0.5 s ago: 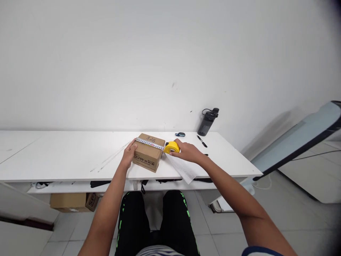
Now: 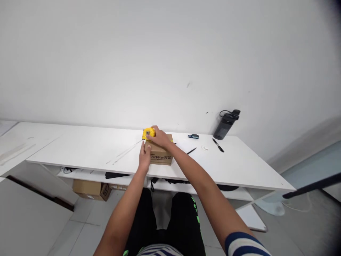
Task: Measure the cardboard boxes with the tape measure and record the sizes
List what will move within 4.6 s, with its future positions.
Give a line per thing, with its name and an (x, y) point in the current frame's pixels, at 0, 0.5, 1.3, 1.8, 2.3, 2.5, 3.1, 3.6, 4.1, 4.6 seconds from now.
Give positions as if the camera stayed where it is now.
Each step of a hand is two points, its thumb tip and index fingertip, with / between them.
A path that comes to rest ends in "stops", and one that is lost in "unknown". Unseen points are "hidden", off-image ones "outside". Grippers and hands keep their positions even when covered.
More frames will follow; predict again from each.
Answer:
small cardboard box with yellow tape: (160, 151) (158, 150) (156, 148) (155, 148) (137, 153) (139, 155) (139, 154) (139, 155) (139, 153) (140, 142)
yellow tape measure: (149, 134) (154, 129) (157, 145) (157, 125) (136, 131) (130, 136) (163, 144) (156, 144) (122, 138) (202, 150)
left hand: (150, 145)/(144, 141) (152, 131)/(153, 130) (152, 134)/(155, 133) (149, 131)/(149, 131) (120, 140)/(124, 140) (129, 147)/(124, 141) (129, 147)/(129, 141) (128, 148)/(129, 141) (126, 147)/(122, 141) (131, 136)/(122, 134)
right hand: (147, 136)/(150, 129) (152, 130)/(154, 123) (155, 148)/(158, 138) (155, 127)/(161, 119) (135, 135)/(136, 124) (130, 140)/(128, 128) (162, 149)/(162, 139) (155, 149)/(155, 139) (120, 142)/(123, 134) (197, 153)/(205, 151)

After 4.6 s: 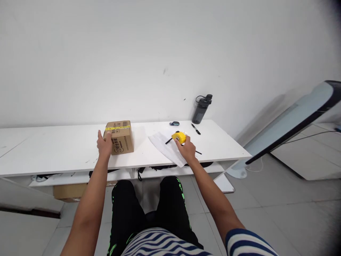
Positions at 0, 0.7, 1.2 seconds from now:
yellow tape measure: (180, 137) (167, 157) (153, 135)
left hand: (108, 133)/(98, 132) (155, 159)/(154, 150) (154, 128)/(153, 130)
right hand: (176, 140)/(183, 138) (166, 159)/(167, 156) (173, 139)/(171, 138)

